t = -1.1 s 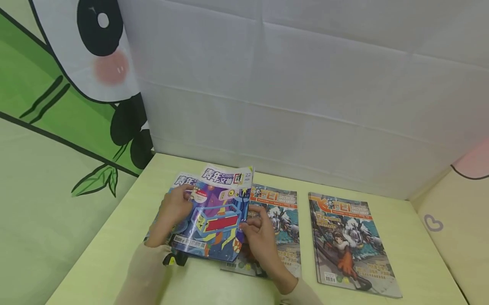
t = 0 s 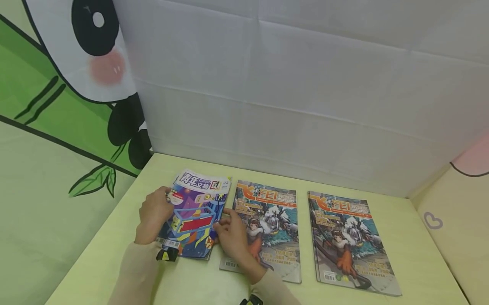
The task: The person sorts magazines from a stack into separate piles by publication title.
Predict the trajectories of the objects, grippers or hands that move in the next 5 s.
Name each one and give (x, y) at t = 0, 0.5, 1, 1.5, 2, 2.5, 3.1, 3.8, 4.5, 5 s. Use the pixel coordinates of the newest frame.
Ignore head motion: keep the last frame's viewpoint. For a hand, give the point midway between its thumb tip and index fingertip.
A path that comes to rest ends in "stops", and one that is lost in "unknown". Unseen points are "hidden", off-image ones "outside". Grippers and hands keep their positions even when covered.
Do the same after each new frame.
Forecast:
left hand: (163, 198) (162, 200) (162, 204) (163, 203) (172, 196) (188, 193) (211, 198) (225, 207) (226, 215) (229, 218)
right hand: (211, 216) (211, 215) (208, 218) (207, 218) (213, 212) (239, 211) (282, 213) (295, 223) (289, 232) (293, 230)

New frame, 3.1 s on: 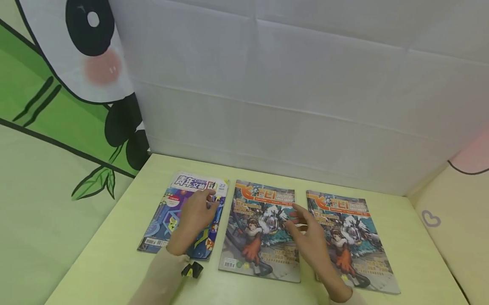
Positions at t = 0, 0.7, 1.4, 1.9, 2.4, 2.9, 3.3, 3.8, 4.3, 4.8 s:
orange-titled fantasy magazine: (262, 229) (262, 229) (262, 228) (265, 230) (270, 233) (271, 233) (274, 232) (296, 228) (317, 228) (333, 229)
left hand: (209, 198) (223, 207) (224, 215) (228, 218) (233, 221) (232, 221) (235, 217) (254, 217) (273, 218) (289, 218)
right hand: (281, 213) (294, 222) (288, 231) (292, 229) (293, 231) (295, 230) (299, 227) (320, 222) (342, 221) (357, 221)

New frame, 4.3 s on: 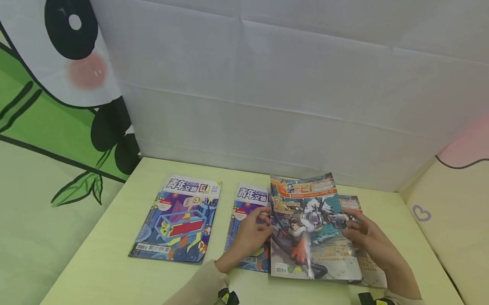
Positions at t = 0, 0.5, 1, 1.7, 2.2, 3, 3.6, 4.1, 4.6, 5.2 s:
orange-titled fantasy magazine: (310, 227) (326, 227) (341, 229) (343, 233) stops
left hand: (266, 218) (282, 218) (298, 220) (303, 230) (305, 234) (305, 238) (292, 231) (254, 215) (225, 200) (222, 204)
right hand: (335, 219) (349, 218) (359, 223) (360, 227) (363, 230) (364, 228) (361, 218) (340, 211) (319, 212) (298, 218)

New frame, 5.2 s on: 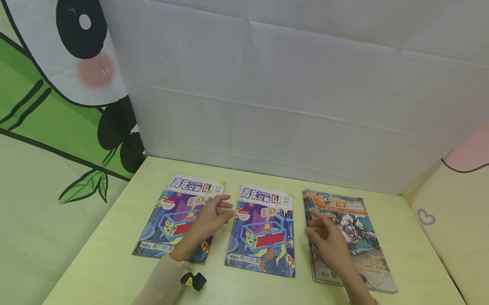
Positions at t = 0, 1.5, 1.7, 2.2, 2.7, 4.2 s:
purple illustrated magazine: (263, 229) (265, 232) (264, 232) (263, 233) (262, 235) (220, 216)
left hand: (225, 204) (231, 214) (231, 214) (230, 218) (231, 221) (188, 200)
right hand: (302, 219) (289, 227) (288, 227) (289, 228) (287, 228) (247, 209)

